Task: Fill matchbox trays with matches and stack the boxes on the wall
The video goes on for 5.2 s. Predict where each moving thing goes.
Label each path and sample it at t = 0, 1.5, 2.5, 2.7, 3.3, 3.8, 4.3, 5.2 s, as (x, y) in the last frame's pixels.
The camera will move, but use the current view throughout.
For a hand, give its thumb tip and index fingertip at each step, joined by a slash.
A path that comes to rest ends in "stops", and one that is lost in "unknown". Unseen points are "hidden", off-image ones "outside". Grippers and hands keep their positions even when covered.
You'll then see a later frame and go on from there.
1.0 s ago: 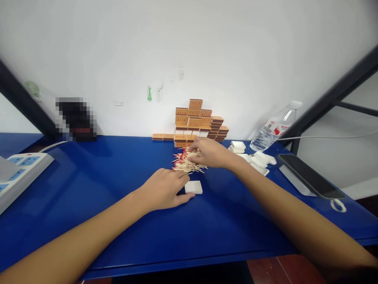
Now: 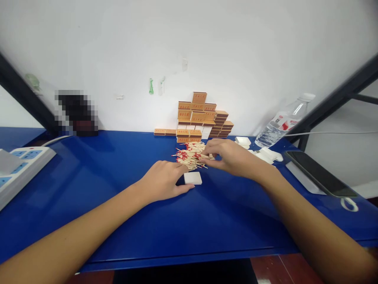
bunch of red-tipped matches: (201, 158) (193, 177) (191, 178) (192, 178) stops
left hand: (191, 184)/(190, 172) (191, 184)/(185, 177) (189, 184)/(184, 178) (189, 184)/(184, 179) (189, 184)/(184, 179) (190, 185)/(187, 178) (191, 186)/(186, 180) (190, 185)/(183, 180)
right hand: (201, 159)/(207, 164) (197, 168)/(201, 173) (196, 181)/(198, 183) (197, 179)/(199, 183) (203, 182)/(203, 183) (197, 181)/(199, 183) (196, 178)/(201, 182) (198, 176)/(196, 177)

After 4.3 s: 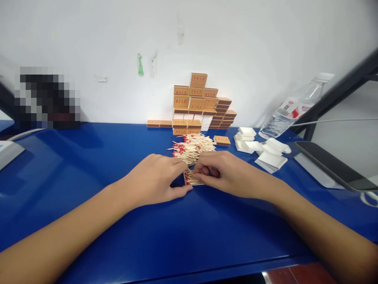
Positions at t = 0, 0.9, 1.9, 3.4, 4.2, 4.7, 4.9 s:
right hand: (196, 175)/(201, 179) (198, 172)/(195, 174) (193, 179)/(194, 181) (200, 177)/(202, 180) (198, 180)/(199, 185) (200, 181)/(196, 188) (202, 176)/(199, 185)

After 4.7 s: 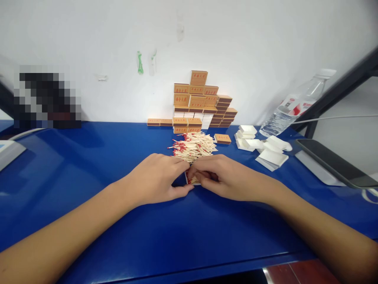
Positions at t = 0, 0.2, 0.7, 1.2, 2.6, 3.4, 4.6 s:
white matchbox tray: (194, 178) (195, 178) (196, 178) (195, 177) (180, 137) (175, 135) (195, 176)
orange matchbox sleeve: (223, 139) (223, 139) (223, 139) (223, 139) (222, 160) hidden hidden
bunch of red-tipped matches: (194, 178) (195, 178) (195, 178) (194, 177) (180, 136) (175, 134) hidden
bunch of red-tipped matches: hidden hidden hidden hidden hidden (183, 151) (194, 172)
left hand: (189, 183)/(182, 178) (190, 184)/(184, 176) (190, 184)/(184, 176) (190, 184)/(182, 178) (177, 148)/(172, 136) (172, 144)/(166, 137) (195, 181)/(183, 174)
right hand: (201, 178)/(196, 186) (203, 174)/(200, 182) (206, 177)/(204, 179) (196, 178)/(205, 180) (223, 166)/(219, 156) (186, 156)/(188, 153) (199, 174)/(198, 173)

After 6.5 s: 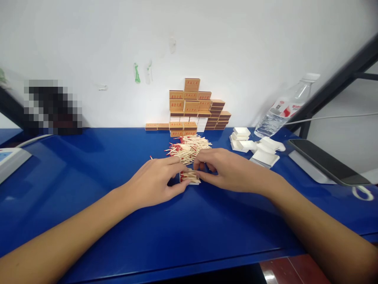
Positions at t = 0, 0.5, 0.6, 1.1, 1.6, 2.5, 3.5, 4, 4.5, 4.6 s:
left hand: (188, 179)/(187, 178) (186, 179)/(185, 179) (186, 179)/(184, 180) (185, 176)/(182, 179) (182, 167)/(180, 168) (183, 170)/(180, 179) (180, 170)/(177, 177) (189, 186)/(184, 176) (186, 184)/(177, 179) (187, 183)/(178, 179)
right hand: (197, 173)/(200, 175) (201, 173)/(207, 179) (201, 172)/(207, 177) (205, 165)/(208, 169) (196, 174)/(196, 177) (192, 177)/(191, 180) (194, 171)/(192, 174) (194, 172)/(192, 174) (200, 177)/(199, 181) (199, 176)/(198, 181)

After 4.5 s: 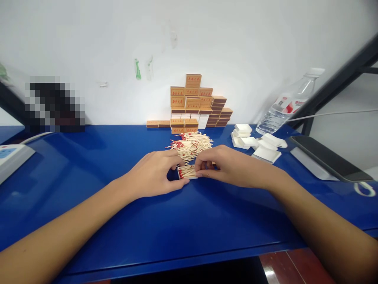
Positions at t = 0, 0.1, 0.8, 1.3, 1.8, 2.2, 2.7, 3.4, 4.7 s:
left hand: (187, 180)/(178, 175) (188, 179)/(179, 175) (189, 178)/(180, 174) (188, 179)/(182, 174) (189, 179)/(182, 174) (188, 179)/(186, 172) (190, 180)/(188, 172) (189, 181)/(183, 174) (186, 175)/(181, 168)
right hand: (201, 173)/(200, 177) (200, 172)/(199, 177) (195, 173)/(197, 177) (197, 171)/(201, 175) (194, 173)/(197, 177) (194, 174)/(197, 177) (191, 174)/(196, 177) (200, 160)/(204, 164) (194, 157)/(195, 160)

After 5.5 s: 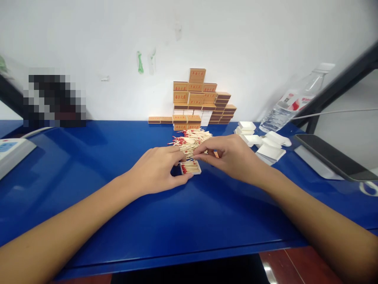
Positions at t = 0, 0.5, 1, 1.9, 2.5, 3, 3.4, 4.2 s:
right hand: (199, 154)/(198, 160) (200, 157)/(198, 163) (201, 156)/(198, 159) (199, 157)/(198, 160) (193, 157)/(195, 159) (192, 157)/(194, 159) (191, 161)/(195, 161) (190, 167)/(194, 171)

